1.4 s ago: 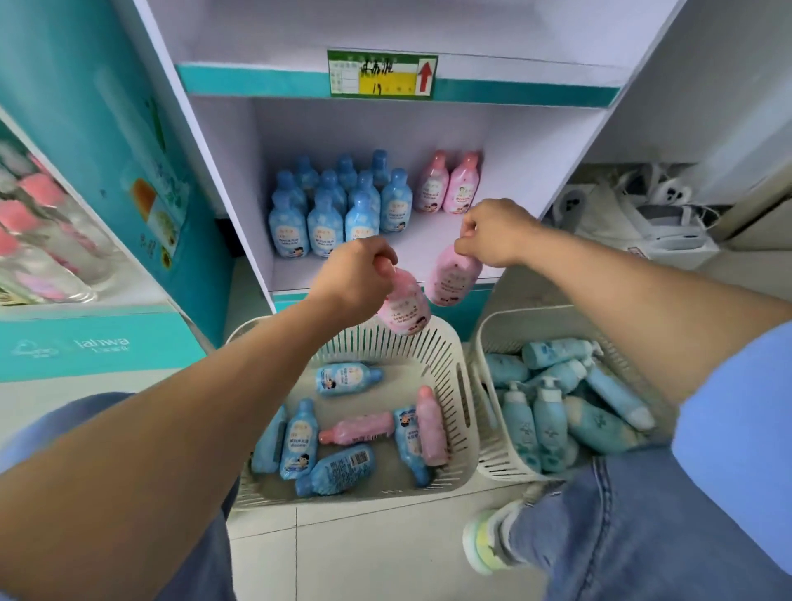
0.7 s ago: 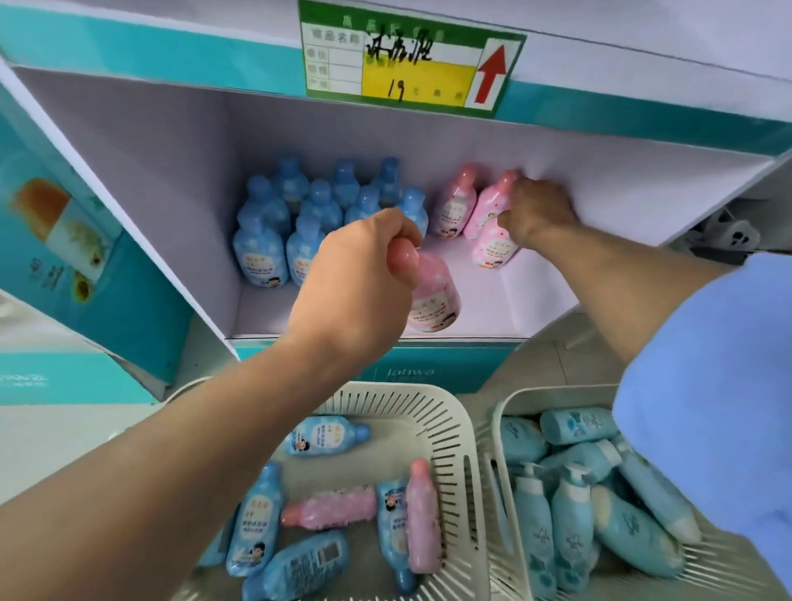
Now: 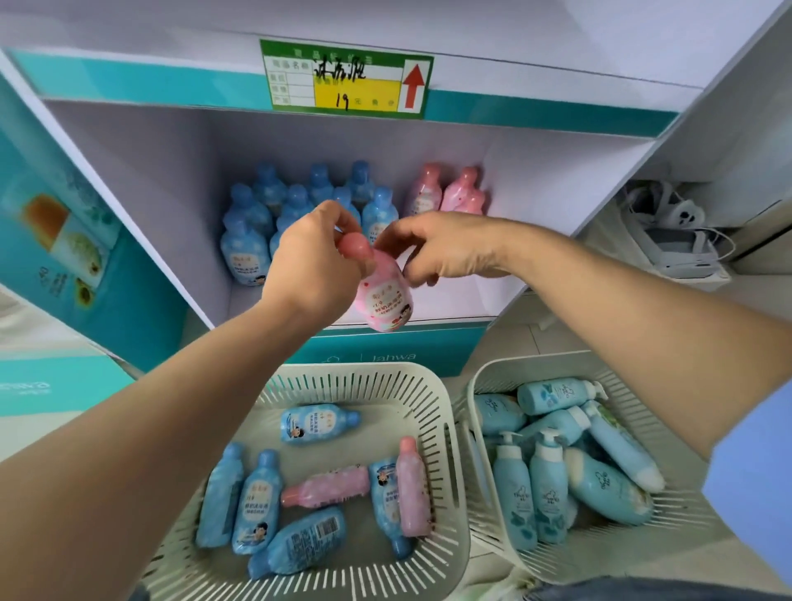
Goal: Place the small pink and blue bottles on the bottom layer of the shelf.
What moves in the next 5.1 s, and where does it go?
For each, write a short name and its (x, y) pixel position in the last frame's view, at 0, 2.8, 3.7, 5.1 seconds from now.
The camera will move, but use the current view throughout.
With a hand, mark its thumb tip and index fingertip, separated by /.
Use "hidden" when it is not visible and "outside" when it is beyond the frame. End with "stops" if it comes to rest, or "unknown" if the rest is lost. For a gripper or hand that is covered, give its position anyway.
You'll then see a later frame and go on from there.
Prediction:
small pink bottle: (380, 289) (427, 226) stops
small blue bottle: (317, 423) (316, 422) (346, 410) (372, 245)
small blue bottle: (257, 504) (255, 512) (261, 466) (256, 303)
left hand: (370, 259)/(363, 234) (262, 459)/(265, 449) (272, 429)/(274, 420) (262, 258)/(240, 234)
right hand: (404, 281)/(372, 259) (344, 421)/(344, 423) (355, 381)/(358, 382) (288, 281)/(262, 267)

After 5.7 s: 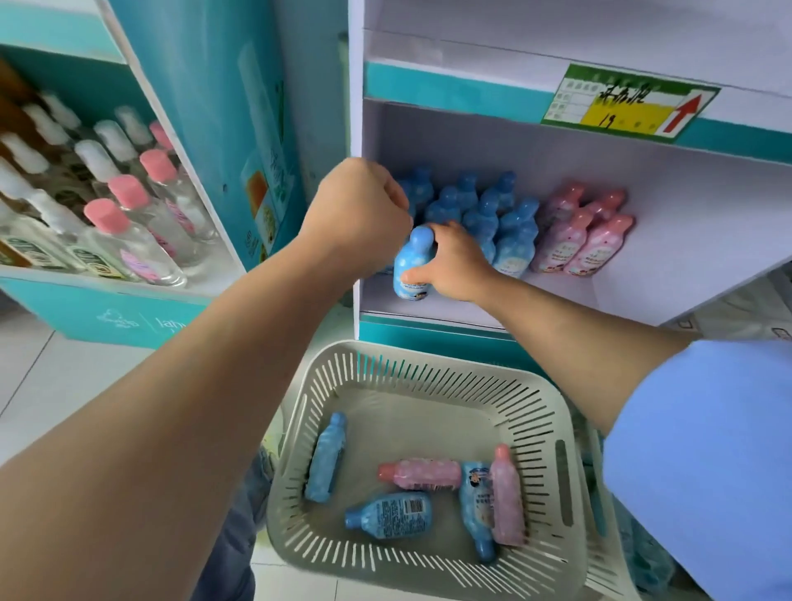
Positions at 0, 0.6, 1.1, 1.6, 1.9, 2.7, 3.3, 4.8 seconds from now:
small blue bottle: (415, 264) (391, 267) stops
small pink bottle: (506, 497) (506, 497) (506, 497) (507, 500) (494, 466) (505, 415) (656, 294) (601, 282)
small pink bottle: (422, 473) (422, 473) (422, 473) (422, 473) (427, 474) (423, 453) (521, 337) (532, 311)
left hand: (393, 215)/(407, 214) (362, 231)/(370, 243) (414, 395)/(411, 390) (403, 439)/(397, 445) (390, 463)/(390, 448) (428, 422)/(419, 403) (528, 302)/(495, 300) (538, 276)/(554, 268)
right hand: (400, 279)/(410, 250) (397, 269)/(411, 233) (474, 434)/(477, 432) (490, 457)/(494, 456) (479, 432)/(483, 425) (499, 378)/(508, 372) (663, 245)/(679, 237) (530, 322)/(519, 282)

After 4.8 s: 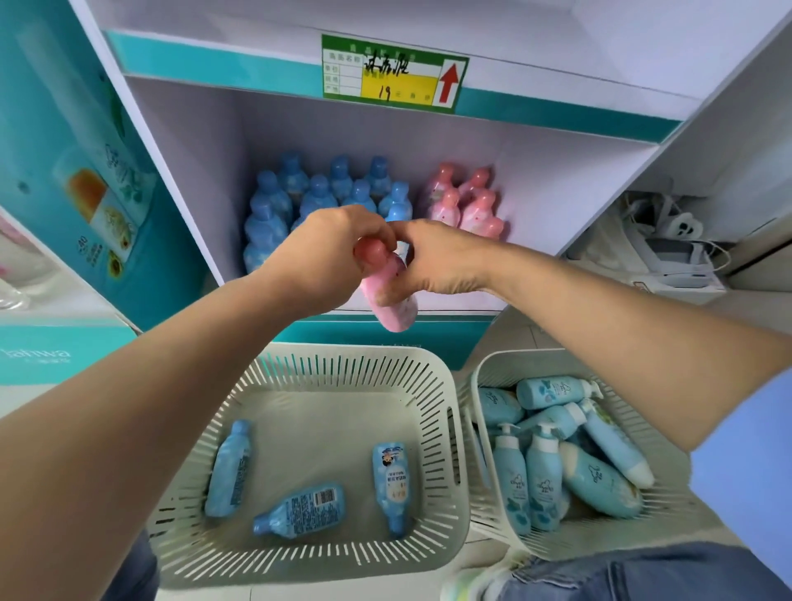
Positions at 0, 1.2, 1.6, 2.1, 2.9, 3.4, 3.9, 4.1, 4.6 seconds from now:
small pink bottle: (387, 288) (440, 247) stops
small blue bottle: (229, 470) (229, 470) (229, 470) (224, 491) (249, 493) (269, 430) (283, 416) (278, 392) (234, 310)
small blue bottle: (303, 512) (303, 512) (303, 512) (303, 512) (313, 493) (357, 430) (383, 373) (383, 337) (345, 260)
left hand: (375, 251)/(392, 242) (355, 263)/(370, 260) (299, 400)/(303, 388) (232, 444)/(234, 417) (269, 465)/(267, 432) (294, 415)/(282, 390) (302, 375)/(282, 369) (302, 353)/(280, 345) (260, 269)/(239, 255)
right hand: (376, 297)/(364, 259) (452, 221)/(454, 213) (347, 387)/(351, 389) (293, 443)/(296, 427) (320, 506)/(319, 479) (355, 440)/(342, 412) (381, 311)/(388, 329) (382, 278)/(388, 285) (329, 259)/(338, 247)

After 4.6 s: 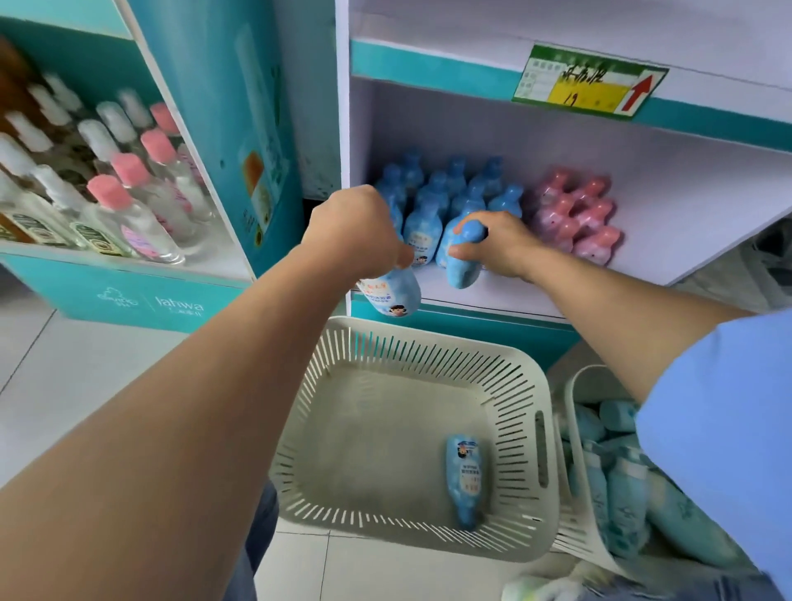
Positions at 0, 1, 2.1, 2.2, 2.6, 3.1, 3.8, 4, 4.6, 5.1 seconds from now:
small blue bottle: (390, 286) (408, 290) (459, 266) stops
small blue bottle: (464, 254) (429, 247) (422, 252) stops
small blue bottle: (464, 478) (464, 478) (464, 478) (464, 478) (464, 478) (465, 480) (444, 411) (483, 367) (523, 309) (509, 268)
left hand: (411, 252)/(389, 238) (428, 255)/(392, 247) (445, 260)/(426, 263) (451, 263)/(430, 265) (486, 326)/(467, 324) (483, 330)/(469, 321) (465, 351)/(443, 325) (467, 335)/(428, 299) (490, 334)/(494, 292) (455, 286)/(465, 278)
right hand: (450, 251)/(456, 241) (447, 237)/(412, 227) (453, 284)/(463, 247) (464, 280)/(468, 246) (475, 405)/(471, 402) (465, 452)/(445, 443) (459, 422)/(454, 408) (490, 379)/(474, 362) (503, 336)/(489, 297) (495, 283)/(519, 253)

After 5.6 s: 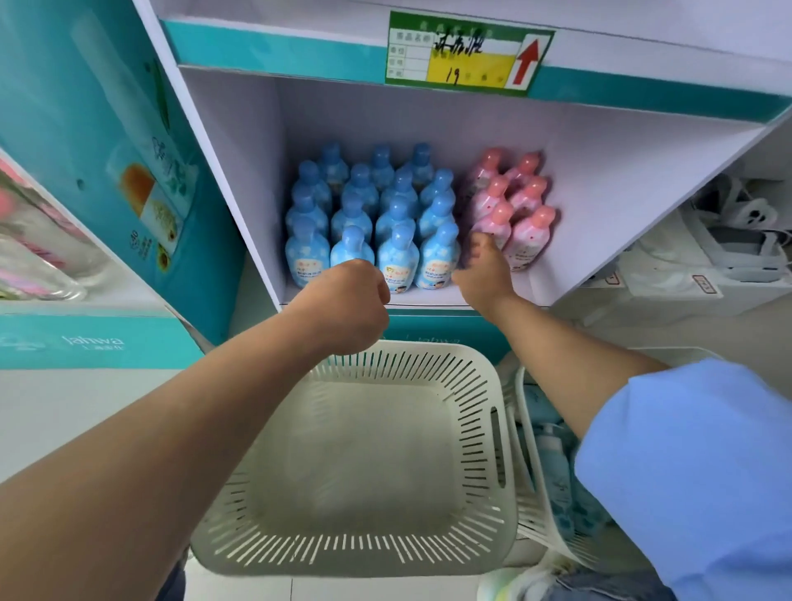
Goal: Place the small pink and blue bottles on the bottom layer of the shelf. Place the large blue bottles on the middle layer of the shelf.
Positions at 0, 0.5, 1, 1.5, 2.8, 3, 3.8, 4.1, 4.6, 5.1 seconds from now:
white slotted plastic basket: (361, 459) (361, 459) (359, 454) (173, 493) outside stops
white slotted plastic basket: (582, 471) (728, 521) (712, 491) (529, 493) (327, 480) stops
large blue pump bottle: (606, 426) (606, 426) (606, 426) (606, 426) (355, 440) (352, 443) (383, 417) (378, 408) (374, 393) (386, 393)
left hand: (375, 308)/(389, 299) (522, 451)/(523, 419) (542, 470)/(526, 436) (383, 490)/(380, 452) (318, 438)/(328, 420) (294, 420)/(306, 404) (327, 460)/(329, 424) (357, 492)/(365, 419) (371, 465)/(349, 400) (310, 473)/(304, 460)
right hand: (446, 270)/(464, 245) (561, 391)/(554, 376) (553, 404)/(546, 392) (517, 429)/(506, 410) (381, 426)/(390, 417) (358, 438)/(376, 430) (408, 400)/(413, 396) (402, 398)/(400, 391) (332, 396)/(360, 384) (388, 397)/(361, 375)

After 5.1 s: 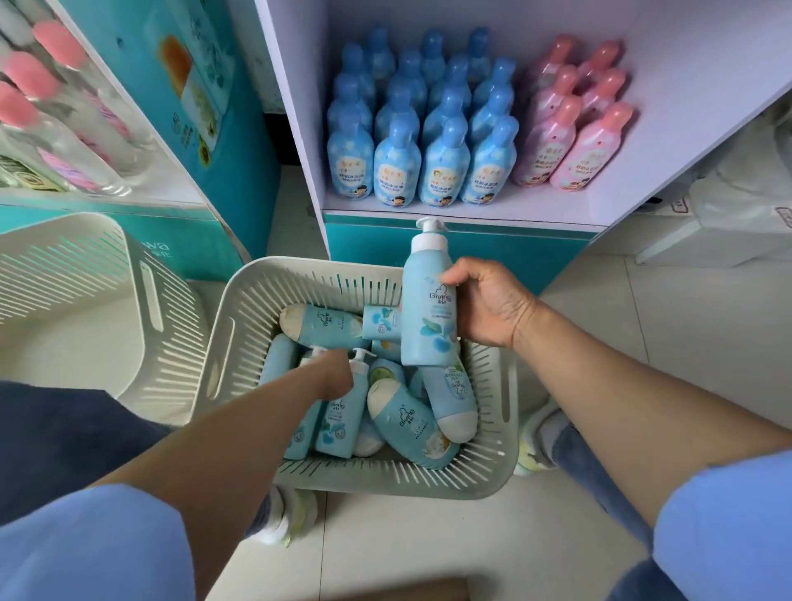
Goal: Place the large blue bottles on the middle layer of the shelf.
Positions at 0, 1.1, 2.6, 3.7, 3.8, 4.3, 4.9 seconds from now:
large blue pump bottle: (428, 301) (425, 258) outside outside outside stops
large blue pump bottle: (342, 411) (365, 343) hidden outside outside outside outside
left hand: (349, 377)/(342, 367) (383, 347)/(378, 321) unknown
right hand: (436, 290)/(405, 277) (411, 251)/(407, 224) outside outside outside outside outside

